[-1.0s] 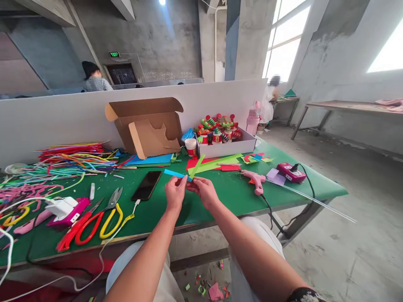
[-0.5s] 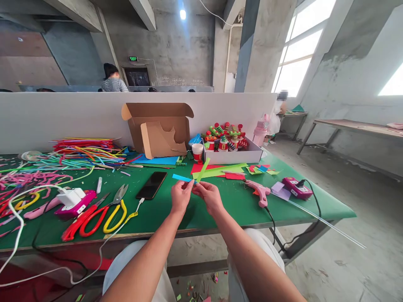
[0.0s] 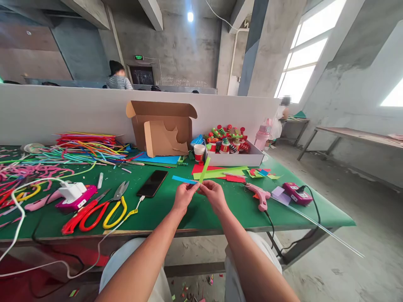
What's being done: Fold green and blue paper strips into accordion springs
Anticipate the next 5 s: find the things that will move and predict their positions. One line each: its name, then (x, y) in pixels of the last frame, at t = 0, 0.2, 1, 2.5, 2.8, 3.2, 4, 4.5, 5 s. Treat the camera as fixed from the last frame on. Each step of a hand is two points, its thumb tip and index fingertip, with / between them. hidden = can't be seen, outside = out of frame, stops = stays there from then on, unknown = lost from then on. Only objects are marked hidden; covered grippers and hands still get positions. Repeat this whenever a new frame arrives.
green and blue folded paper strips: (199, 182) (198, 183) (198, 185) (195, 183) (197, 184) (195, 184) (197, 185) (192, 187) (192, 186)
left hand: (201, 182)/(199, 184) (202, 182)/(199, 185) (201, 185)/(198, 188) (198, 183)/(195, 183) (199, 184)/(195, 184) (199, 185)/(195, 184) (199, 187)/(197, 185) (193, 180)/(192, 180) (196, 183)/(192, 184)

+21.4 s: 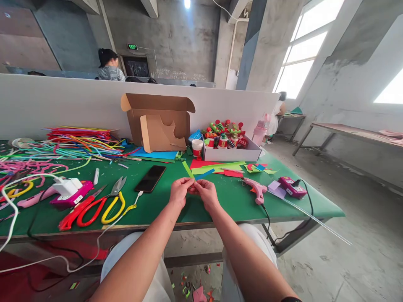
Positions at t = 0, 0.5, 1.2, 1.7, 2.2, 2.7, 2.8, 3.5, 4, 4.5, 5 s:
right hand: (192, 180)/(193, 184) (193, 179)/(196, 183) (200, 175)/(202, 178) (212, 169)/(214, 174) (196, 178)/(198, 181) (196, 178)/(196, 179) (196, 178)/(196, 179) (196, 177)/(197, 179) stops

